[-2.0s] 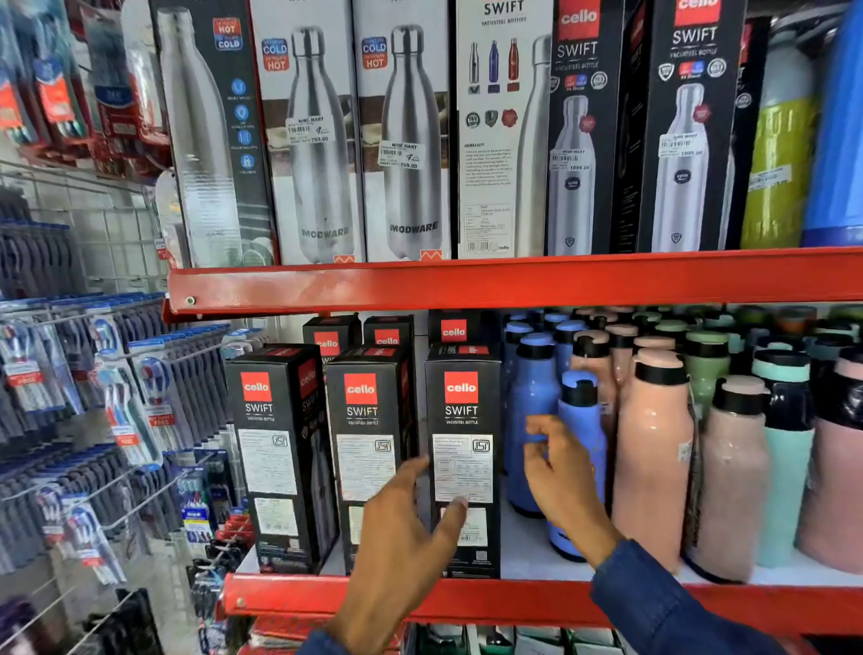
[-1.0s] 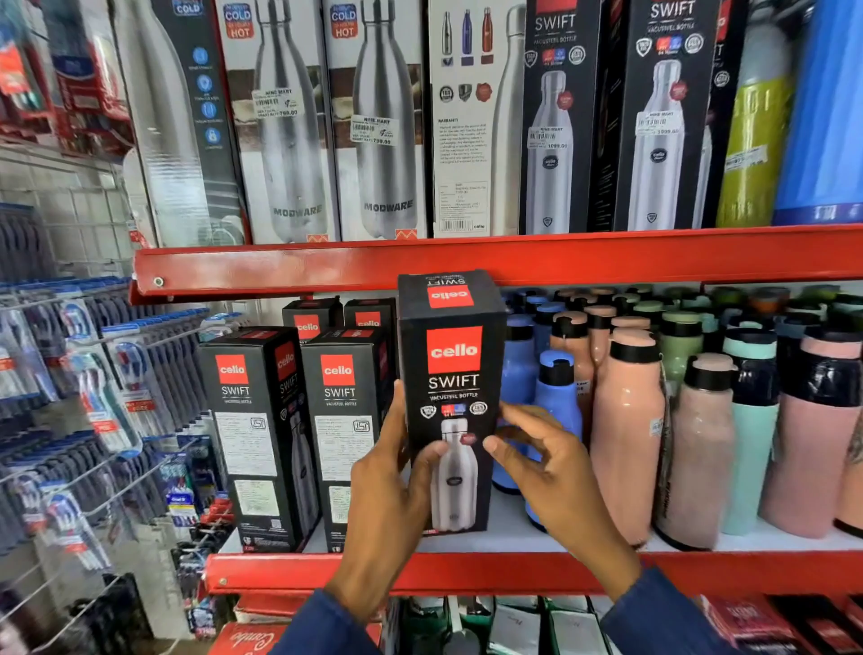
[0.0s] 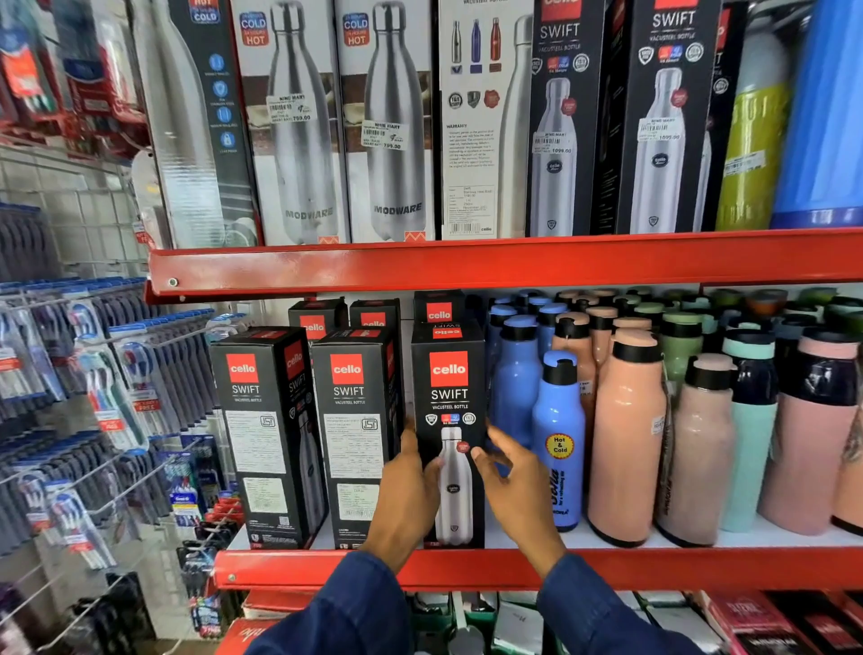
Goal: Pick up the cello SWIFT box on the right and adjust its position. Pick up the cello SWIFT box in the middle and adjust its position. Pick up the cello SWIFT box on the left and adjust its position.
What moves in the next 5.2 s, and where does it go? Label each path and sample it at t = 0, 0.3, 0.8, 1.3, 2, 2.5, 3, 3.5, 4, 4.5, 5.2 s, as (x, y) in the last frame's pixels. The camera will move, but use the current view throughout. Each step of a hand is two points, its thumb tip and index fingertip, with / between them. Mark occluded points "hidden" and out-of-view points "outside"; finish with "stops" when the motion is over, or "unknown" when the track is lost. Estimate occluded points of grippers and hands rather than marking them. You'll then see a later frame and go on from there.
black cello SWIFT bottle box: (357, 438) (357, 438) (357, 438) (347, 436) (304, 391) (336, 413) (356, 439) stops
black cello SWIFT bottle box: (270, 439) (270, 439) (270, 439) (270, 439) (270, 439) (270, 439) (270, 439) (270, 439) (270, 439) (274, 432) (235, 410)
left hand: (438, 455)/(420, 419) (449, 459)/(413, 421) (366, 468)/(345, 444) (355, 477)/(335, 435) (309, 465)/(264, 392) (317, 454)/(310, 402) (334, 459)/(322, 415) (337, 453)/(330, 415) (259, 466)/(251, 453) (283, 447)/(228, 422) (179, 470)/(172, 398)
right hand: (475, 452)/(482, 422) (492, 464)/(498, 429) (459, 481)/(450, 447) (377, 478)/(385, 434) (345, 450)/(362, 396) (366, 460)/(383, 424) (376, 470)/(396, 442) (383, 467)/(396, 440) (345, 474)/(335, 446) (306, 465)/(298, 432) (221, 470)/(244, 425)

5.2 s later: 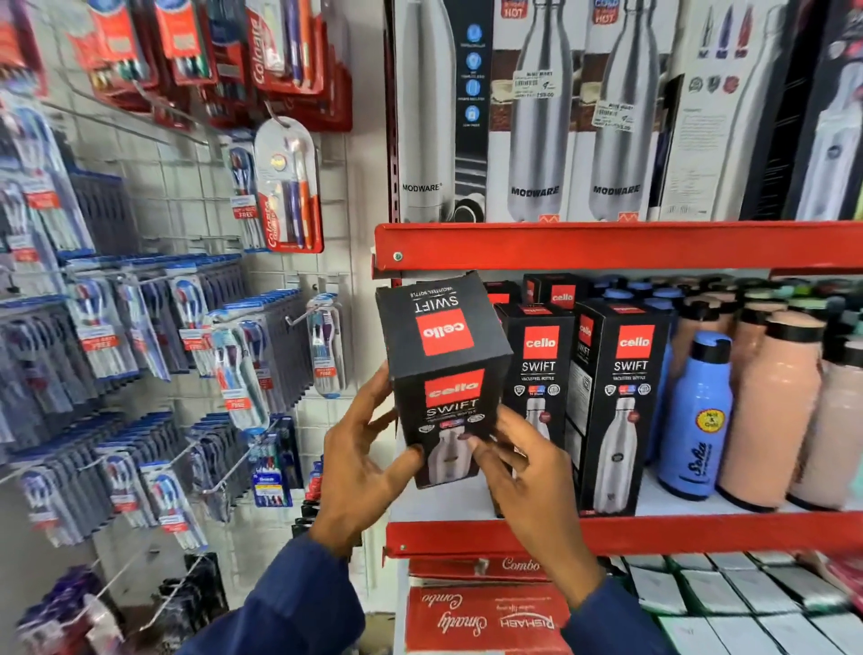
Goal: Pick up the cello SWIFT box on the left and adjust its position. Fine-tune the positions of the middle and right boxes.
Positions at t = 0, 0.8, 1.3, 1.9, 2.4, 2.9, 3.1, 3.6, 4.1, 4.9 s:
black cello SWIFT bottle box: (446, 385) (445, 414) stops
left hand: (419, 442)/(396, 373) (424, 432)/(411, 391) (431, 447)/(412, 408) (439, 464)/(415, 420) (439, 469)/(414, 422) (409, 464)/(414, 449) (489, 482)/(492, 461) (531, 501)/(491, 465) (523, 490)/(503, 442) (535, 501)/(507, 450)
right hand: (475, 440)/(481, 398) (465, 437)/(472, 411) (470, 450)/(476, 420) (478, 461)/(477, 439) (476, 464)/(477, 436) (529, 481)/(533, 456) (566, 479)/(572, 456) (564, 509)/(570, 467) (569, 510)/(564, 457) (566, 522)/(569, 471)

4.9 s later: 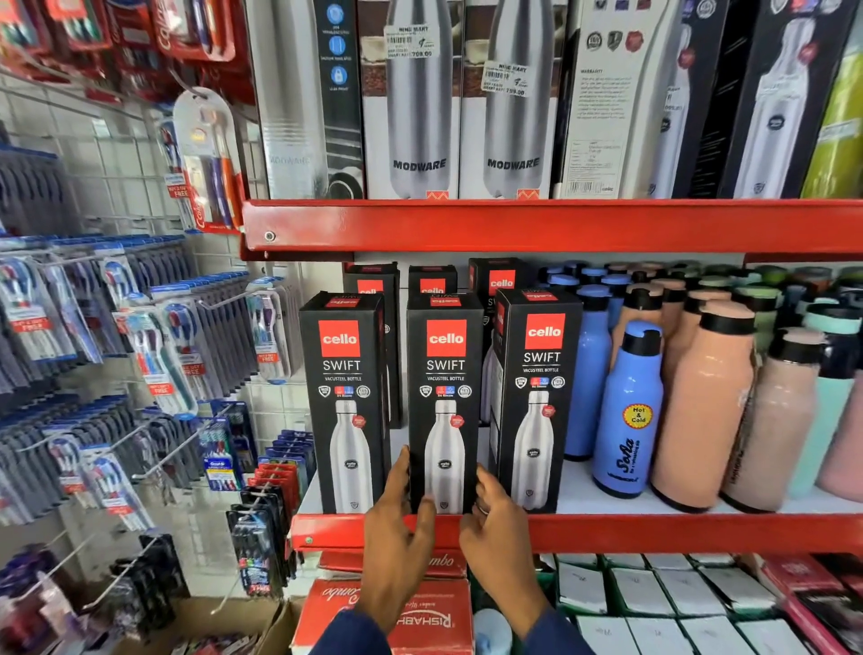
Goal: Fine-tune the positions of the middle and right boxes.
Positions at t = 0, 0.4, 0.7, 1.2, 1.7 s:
left hand: (431, 497)/(410, 443) (419, 505)/(410, 465) (492, 501)/(492, 463) (541, 489)/(491, 443) (525, 492)/(504, 439)
right hand: (469, 519)/(480, 465) (492, 525)/(494, 474) (561, 510)/(551, 476) (556, 495)/(563, 446) (563, 504)/(559, 454)

